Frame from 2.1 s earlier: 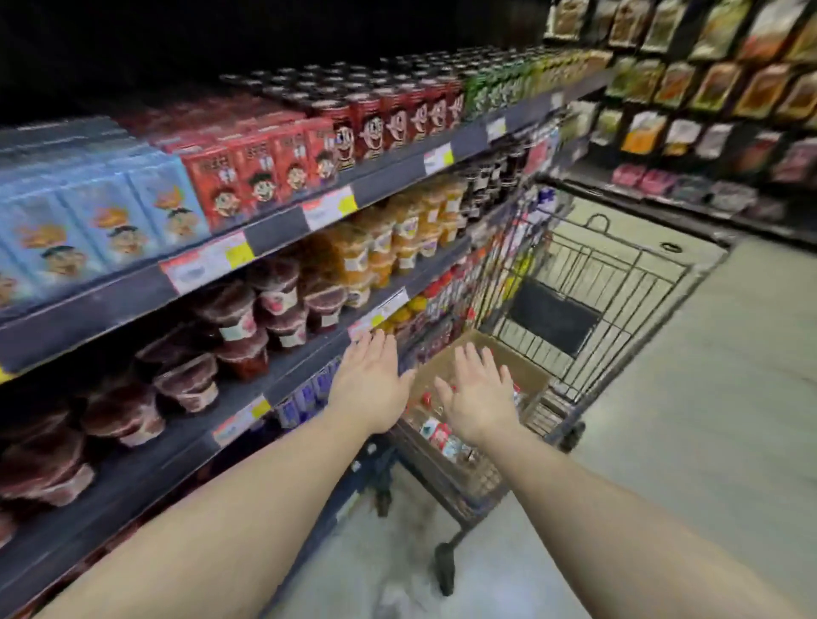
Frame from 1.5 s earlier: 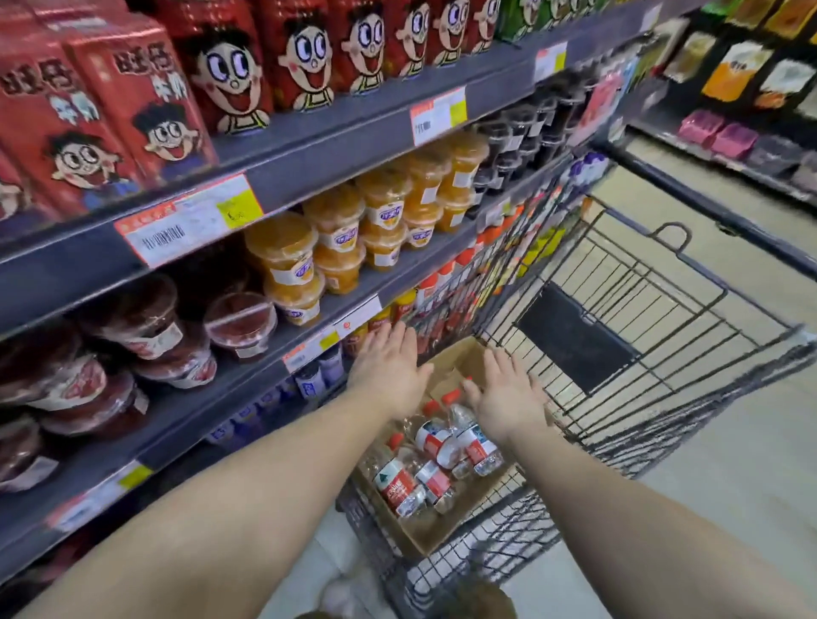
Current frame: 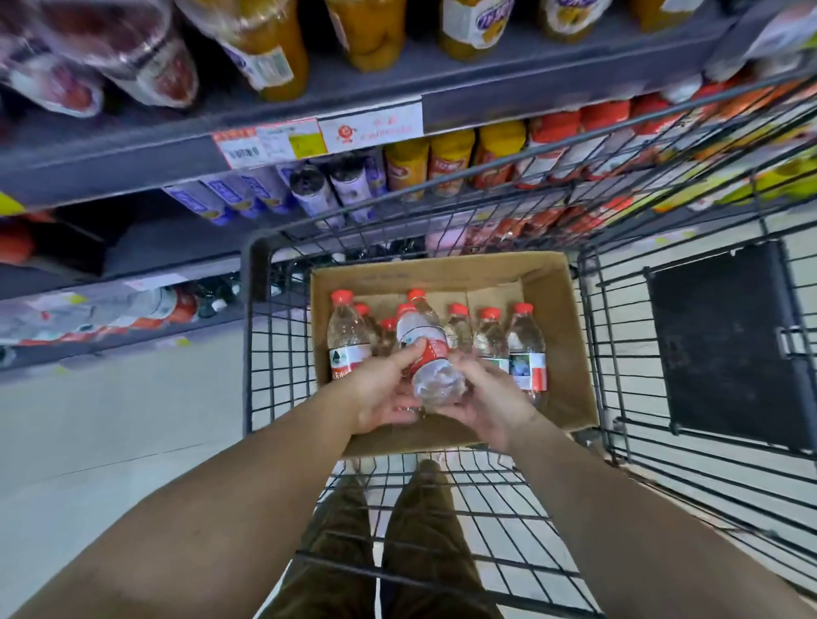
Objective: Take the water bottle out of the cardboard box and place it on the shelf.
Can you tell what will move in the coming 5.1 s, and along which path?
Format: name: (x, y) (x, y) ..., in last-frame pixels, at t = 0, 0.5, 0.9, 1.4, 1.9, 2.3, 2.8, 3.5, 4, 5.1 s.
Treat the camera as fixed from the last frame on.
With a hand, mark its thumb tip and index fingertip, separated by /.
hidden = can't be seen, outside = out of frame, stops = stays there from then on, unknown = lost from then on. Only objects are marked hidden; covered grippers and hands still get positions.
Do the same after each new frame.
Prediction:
red-capped water bottle: (426, 355) (365, 345) (360, 357) (184, 365) outside outside outside outside outside outside
red-capped water bottle: (426, 340) (424, 333) (428, 349) (228, 390) outside outside outside outside outside outside
left hand: (431, 344)/(438, 371) (385, 365)/(385, 355) (380, 381)/(373, 364) (196, 434)/(208, 383) outside outside outside outside outside outside
right hand: (439, 361)/(434, 361) (409, 354)/(449, 335) (424, 354)/(427, 365) (190, 479)/(242, 401) outside outside outside outside outside outside

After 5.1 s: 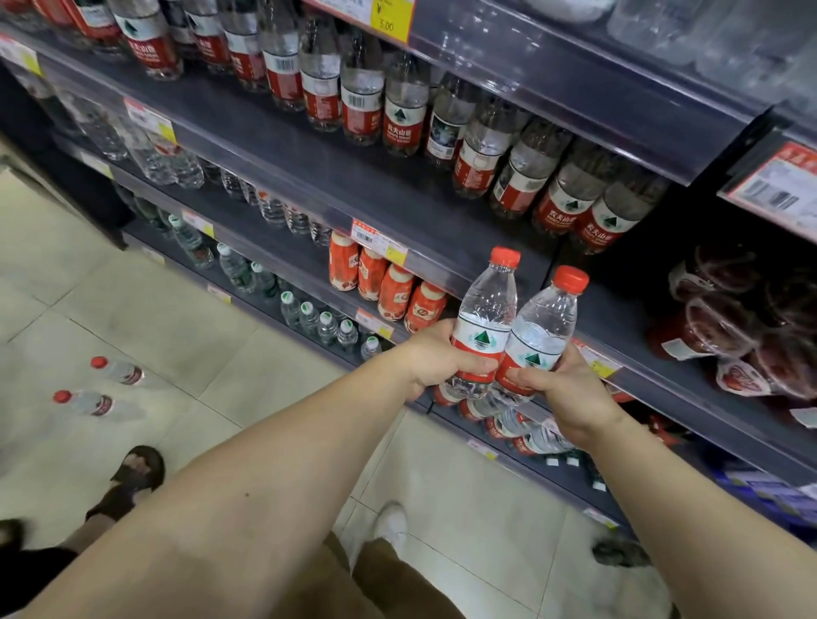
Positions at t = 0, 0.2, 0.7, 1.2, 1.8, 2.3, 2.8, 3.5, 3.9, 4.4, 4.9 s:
red-capped water bottle: (483, 323) (487, 323) (331, 203) (180, 113) (151, 93) (48, 58) outside (17, 68) (31, 13) outside outside
red-capped water bottle: (539, 336) (541, 334) (420, 229) (354, 129) (327, 116) (205, 64) (147, 18) (138, 1) outside stops
left hand: (495, 370)/(485, 335) (492, 368)/(482, 333) (385, 275)/(381, 244) (271, 212)/(274, 186) (253, 197)/(261, 180) (181, 173)/(188, 158) (130, 168)/(141, 157) (138, 171)/(148, 161) (166, 131)/(173, 114) (155, 116)/(136, 114) (149, 148)/(143, 148)
right hand: (505, 380)/(513, 336) (505, 376)/(511, 334) (399, 277)/(416, 230) (333, 165)/(361, 139) (309, 158)/(337, 139) (196, 108)/(222, 87) (135, 53)/(177, 47) (148, 53)/(186, 48) (131, 110)/(132, 98) (161, 57)/(199, 39) (163, 43)/(209, 30)

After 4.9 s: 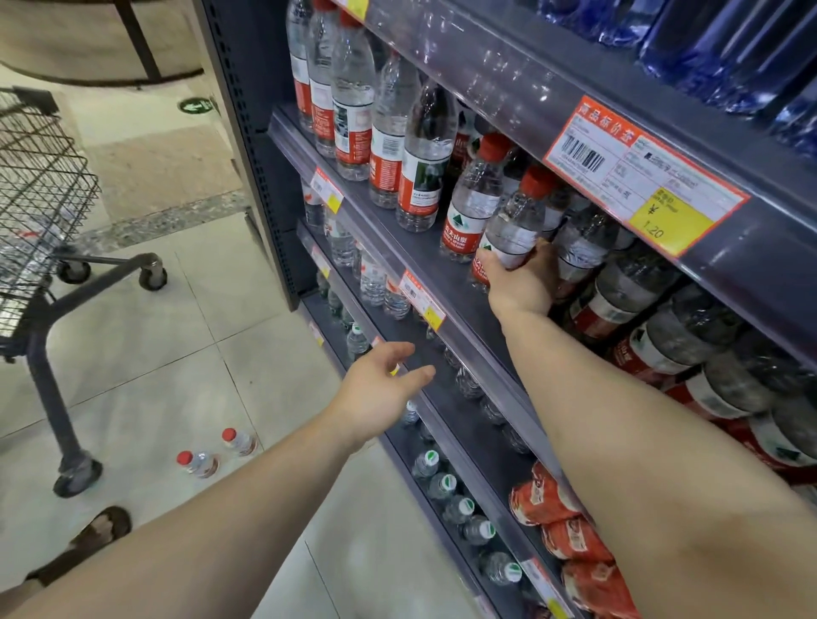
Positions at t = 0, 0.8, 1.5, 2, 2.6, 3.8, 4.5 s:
left hand: (430, 366)/(412, 344) outside unknown
right hand: (482, 247)/(529, 240) outside unknown

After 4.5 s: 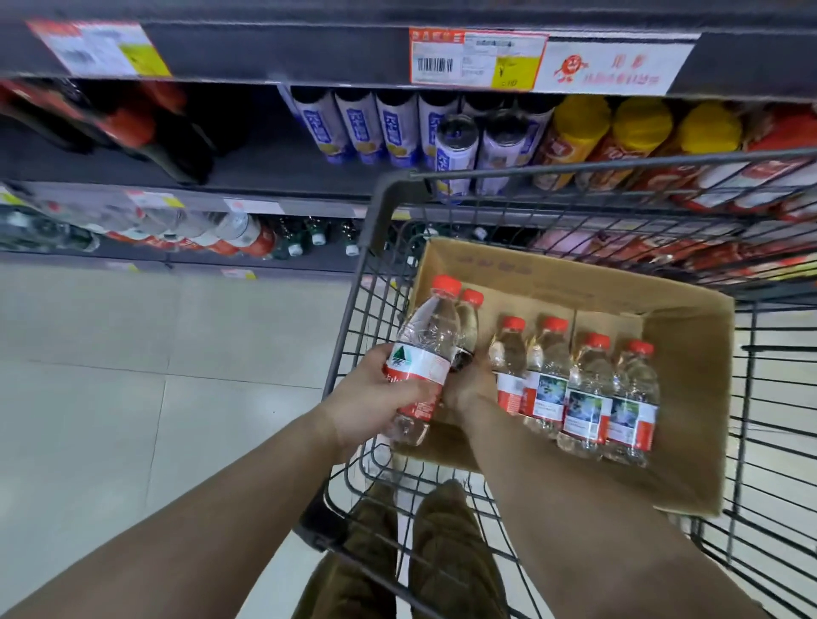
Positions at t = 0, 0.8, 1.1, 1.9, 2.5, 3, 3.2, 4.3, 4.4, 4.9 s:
red-capped water bottle: (420, 361) (364, 324) outside outside outside outside outside outside outside outside
red-capped water bottle: (463, 332) (452, 378) outside outside outside outside outside outside stops
left hand: (436, 392)/(419, 356) (399, 424)/(386, 347) outside outside outside outside outside outside outside outside
right hand: (436, 367)/(473, 344) (438, 391)/(398, 398) outside outside outside outside outside outside outside outside

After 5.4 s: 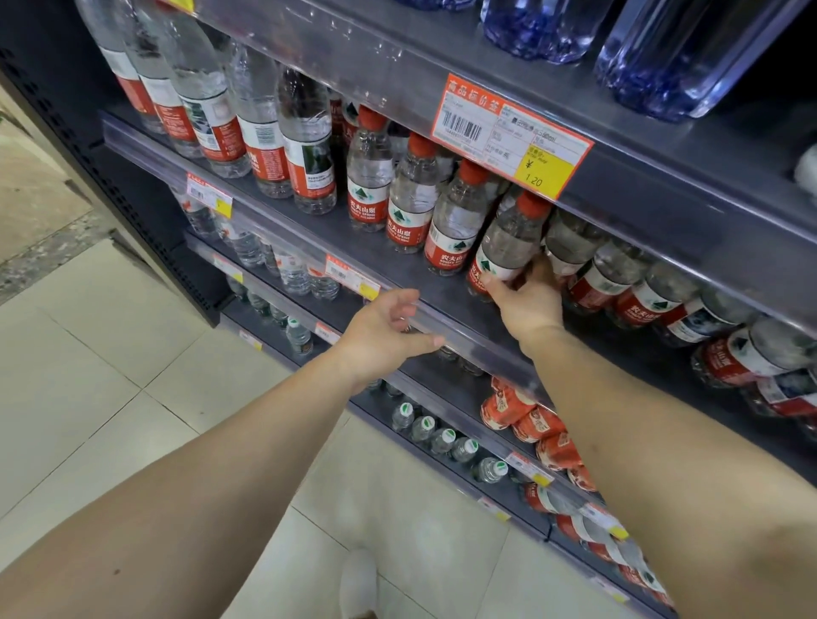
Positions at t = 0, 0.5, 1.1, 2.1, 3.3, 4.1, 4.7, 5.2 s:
left hand: (442, 337)/(420, 292) (441, 370)/(418, 325) outside/(778, 537) outside outside outside outside outside
right hand: (481, 274)/(516, 254) (476, 279)/(504, 273) outside unknown

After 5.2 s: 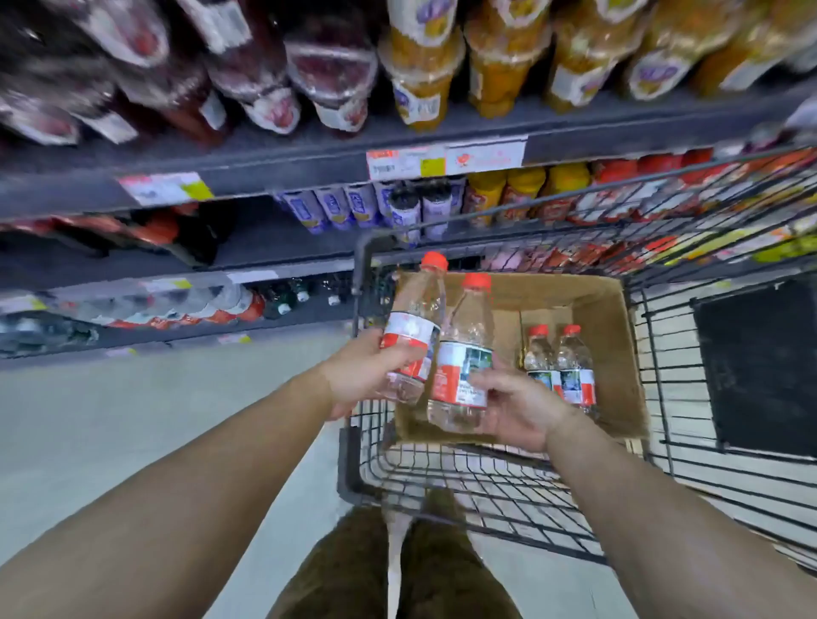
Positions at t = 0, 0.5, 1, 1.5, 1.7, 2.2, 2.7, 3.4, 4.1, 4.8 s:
red-capped water bottle: (412, 329) outside outside outside outside outside outside outside outside outside
red-capped water bottle: (463, 356) outside outside outside outside outside outside outside outside outside
left hand: (422, 353)/(420, 345) outside outside outside outside outside outside outside outside outside
right hand: (458, 387)/(441, 359) outside outside outside outside outside outside outside outside outside

